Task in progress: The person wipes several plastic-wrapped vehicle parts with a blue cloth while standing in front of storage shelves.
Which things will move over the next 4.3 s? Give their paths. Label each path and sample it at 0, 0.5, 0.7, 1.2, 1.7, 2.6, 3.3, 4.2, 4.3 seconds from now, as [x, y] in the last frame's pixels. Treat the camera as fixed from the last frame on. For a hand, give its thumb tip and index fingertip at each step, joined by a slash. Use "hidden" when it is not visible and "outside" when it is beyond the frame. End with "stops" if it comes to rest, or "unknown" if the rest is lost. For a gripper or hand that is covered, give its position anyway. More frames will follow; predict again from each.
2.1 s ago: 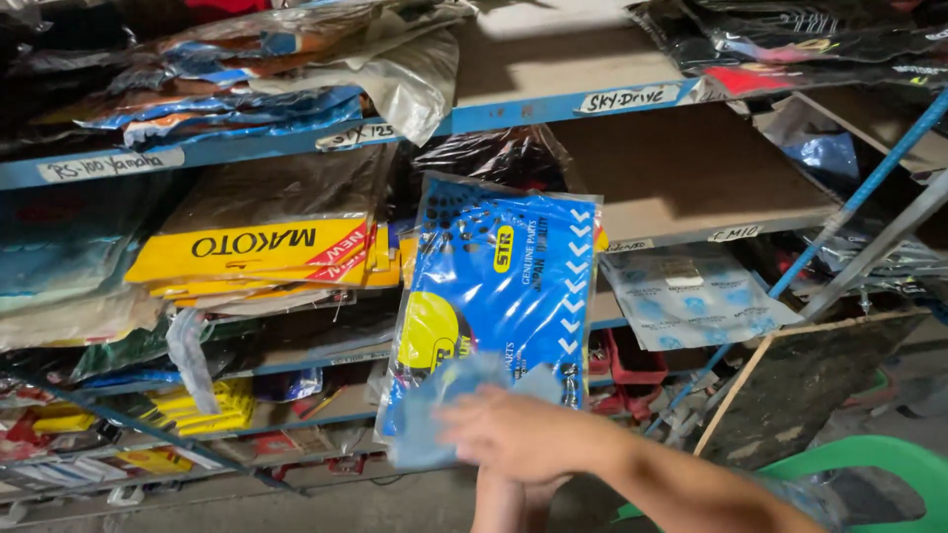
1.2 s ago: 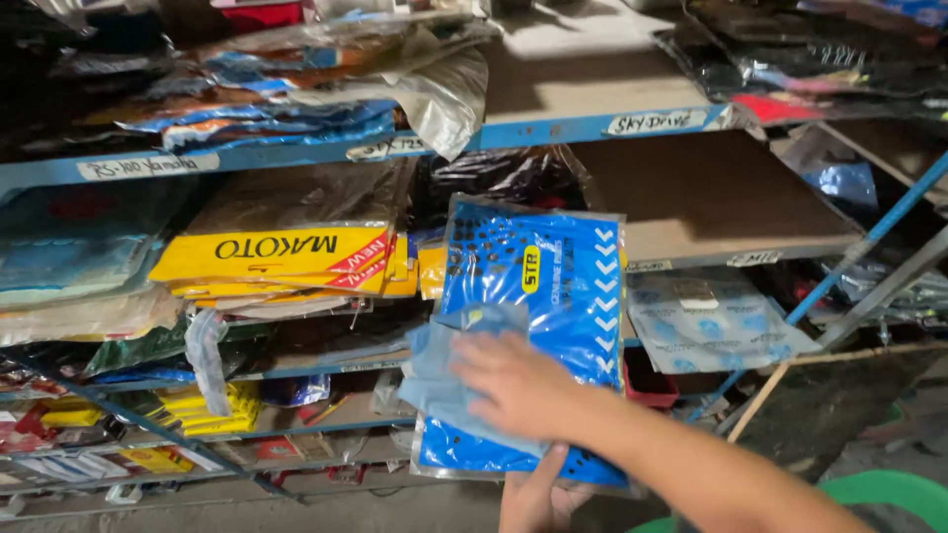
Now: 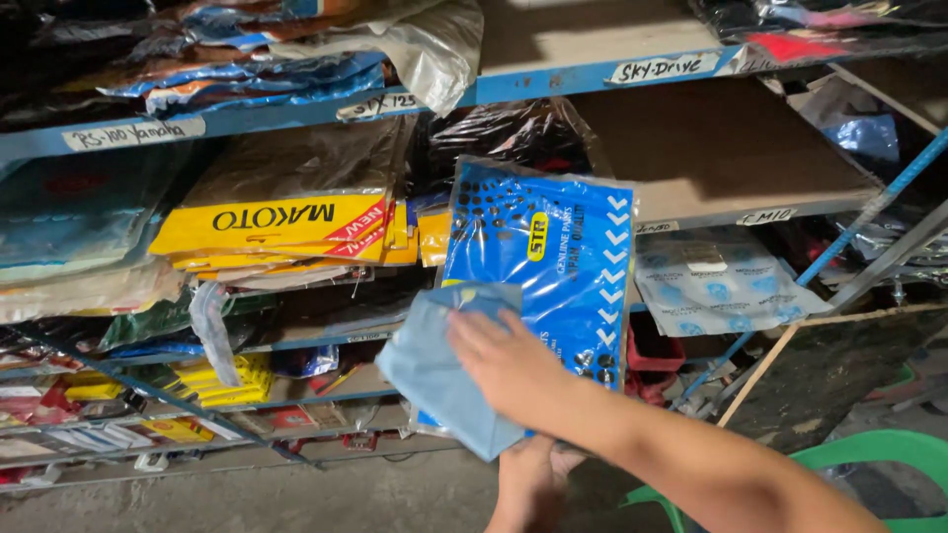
light blue cloth: [449, 367] [537, 288] [486, 401] [525, 346] [476, 426] [518, 378] [555, 400] [536, 407] [531, 406]
blue STR cable packet: [536, 296] [522, 318] [523, 321] [525, 327] [523, 324] [511, 328] [507, 315] [501, 316] [499, 316]
left hand: [564, 454]/[562, 429] [560, 430]/[536, 397] unknown
right hand: [477, 370]/[451, 330] [566, 291]/[565, 274] [494, 379]/[523, 375] [558, 317]/[535, 307] [481, 454]/[451, 402] [535, 371]/[481, 365] [582, 393]/[539, 382] [529, 480]/[494, 438] [526, 480]/[490, 436]

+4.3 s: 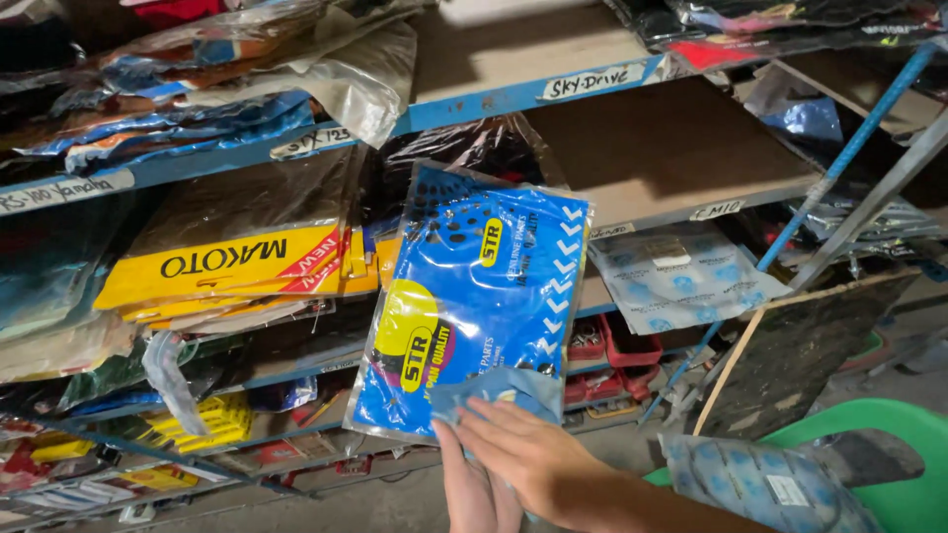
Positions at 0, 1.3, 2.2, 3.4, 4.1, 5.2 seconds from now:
light blue cloth: [501, 397] [580, 389] [624, 394] [457, 329] [499, 291] [390, 408]
blue STR cable packet: [471, 308] [485, 314] [473, 299] [501, 305] [488, 317] [493, 312]
left hand: [436, 429]/[491, 403] [526, 463]/[542, 392] [398, 420]/[396, 406] [391, 403]/[454, 356] [444, 418]/[452, 386] [465, 426]/[446, 392]
right hand: [496, 470]/[459, 428] [569, 376]/[555, 360] [657, 347]/[618, 330] [440, 356]/[436, 318] [515, 313]/[506, 278] [442, 398]/[398, 381]

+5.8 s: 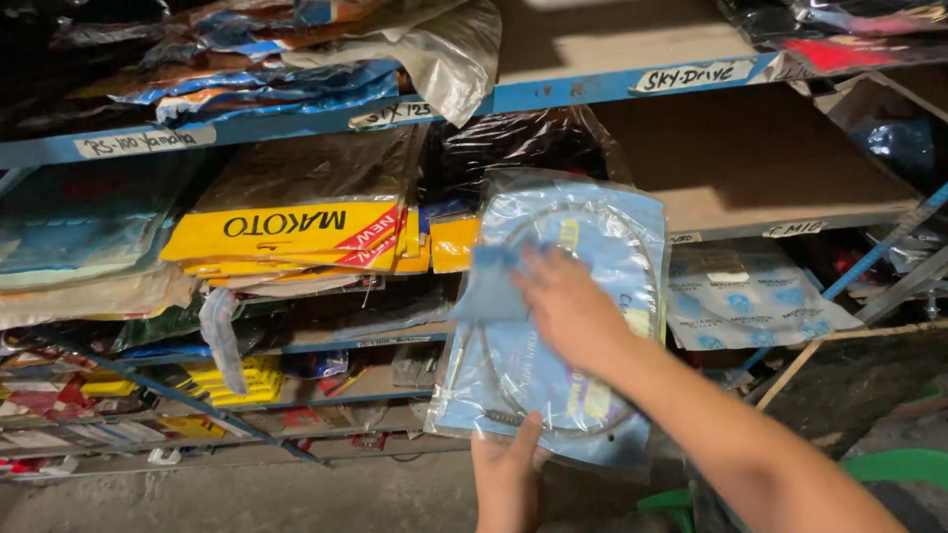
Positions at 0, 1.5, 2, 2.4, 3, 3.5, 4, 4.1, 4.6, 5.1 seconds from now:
light blue cloth: [496, 286] [780, 484] [847, 413] [886, 372] [939, 316] [854, 253] [906, 270] [924, 300] [919, 510] [912, 532]
blue STR cable packet: [555, 318] [786, 289] [826, 357] [820, 276] [814, 246] [782, 226] [846, 203] [813, 261] stops
translucent Monarch cable packet: [862, 429] [862, 429] [862, 429] [862, 429] [862, 429] [862, 429] [862, 429] [862, 429] [862, 429] [914, 451]
left hand: [534, 421]/[513, 392] [749, 441]/[751, 412] [720, 416]/[707, 371] [732, 371]/[704, 334] [755, 339]/[714, 319] [719, 286]/[689, 271] [762, 282]/[746, 253] [802, 294]/[803, 265] [870, 419]/[869, 414] [839, 475]/[835, 469]
right hand: [535, 302]/[507, 268] [799, 462]/[778, 405] [893, 466]/[867, 419] outside/[917, 340] [896, 308]/[916, 300] [829, 257]/[843, 247] [877, 266]/[895, 258] [896, 288]/[911, 282] [911, 504]/[908, 488] [864, 510]/[852, 518]

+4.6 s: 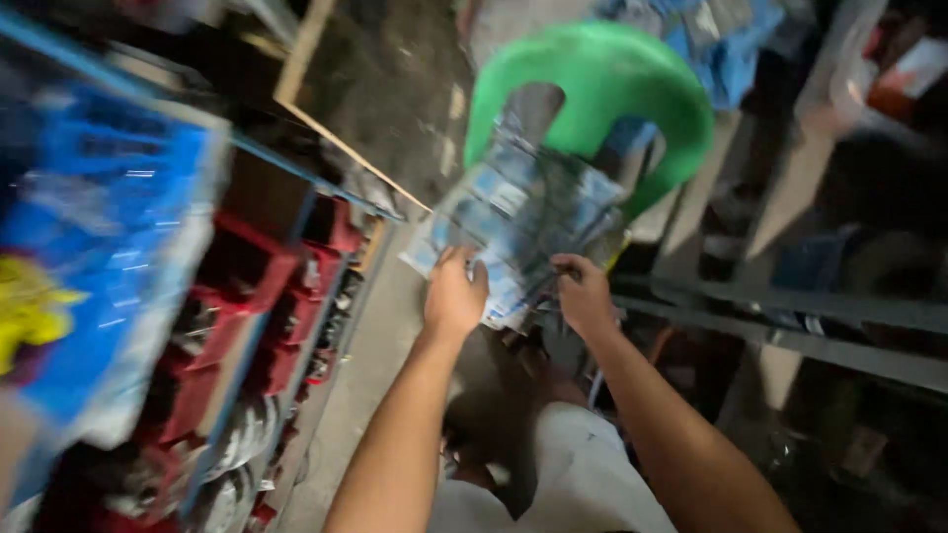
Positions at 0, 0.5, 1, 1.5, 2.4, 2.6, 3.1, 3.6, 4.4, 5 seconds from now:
light blue cloth: [569, 275] [584, 274] [595, 273] [605, 273] [560, 304] [426, 418] outside outside outside outside
translucent Monarch cable packet: [511, 230] [529, 214] [535, 220] [546, 246] [451, 384] [390, 465] outside outside outside outside
left hand: [480, 265]/[479, 254] [529, 261]/[524, 255] [546, 276]/[545, 273] [509, 238]/[480, 219] [369, 375]/[389, 353] [308, 485]/[330, 439] outside outside outside outside
right hand: [562, 277]/[552, 264] [561, 260]/[562, 268] [560, 263]/[568, 269] [589, 263]/[589, 265] [569, 317]/[570, 275] [436, 438]/[406, 370] outside outside outside outside

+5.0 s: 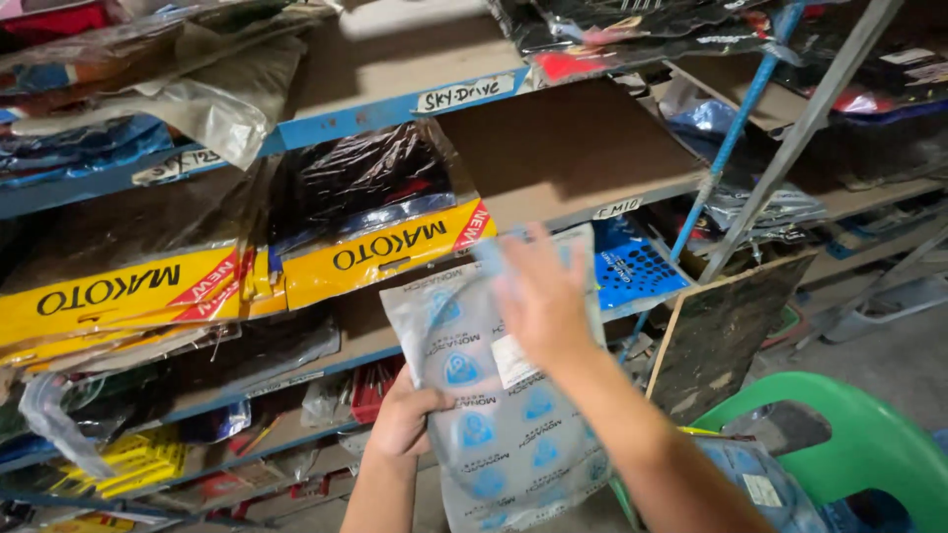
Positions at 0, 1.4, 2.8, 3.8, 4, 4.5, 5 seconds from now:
light blue cloth: [501, 259] [527, 230] [450, 431] [425, 445] [412, 432] [406, 297] [440, 372]
translucent Monarch cable packet: [504, 382] [490, 349] [497, 334] [476, 337] [480, 343] [489, 343] [483, 333]
left hand: [443, 404]/[448, 349] [442, 378]/[438, 318] [426, 420]/[459, 394] [390, 432]/[446, 401] [403, 445]/[437, 405] [411, 424]/[447, 384] [397, 424]/[428, 389]
right hand: [496, 288]/[494, 249] [505, 281]/[506, 236] [438, 484]/[423, 420] [436, 484]/[391, 477] [428, 449]/[409, 456] [412, 323]/[398, 303] [439, 390]/[434, 392]

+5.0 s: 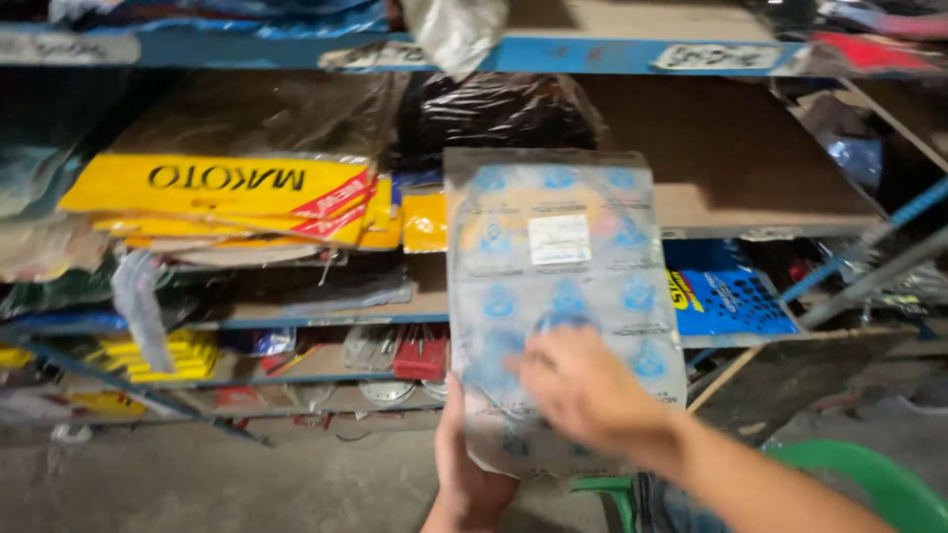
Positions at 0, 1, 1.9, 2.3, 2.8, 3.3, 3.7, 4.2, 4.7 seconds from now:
light blue cloth: [526, 348] [540, 419] [598, 320] [531, 434] [533, 361] [567, 295] [527, 317] [476, 390] [501, 325]
translucent Monarch cable packet: [563, 311] [549, 309] [470, 296] [497, 301] [513, 308] [518, 305] [526, 293] [543, 315] [513, 305]
left hand: [462, 391]/[494, 360] [470, 404]/[491, 379] [510, 435]/[493, 405] [481, 427]/[502, 401] [495, 399]/[555, 376] [480, 396]/[521, 356] [481, 394]/[524, 351] [491, 432]/[521, 400] [482, 395]/[514, 359]
right hand: [519, 366]/[519, 368] [565, 443]/[544, 414] [618, 356]/[625, 328] [573, 469]/[547, 434] [574, 389]/[568, 375] [605, 295]/[599, 287] [569, 335]/[545, 303] [510, 417]/[497, 398] [533, 343]/[509, 307]

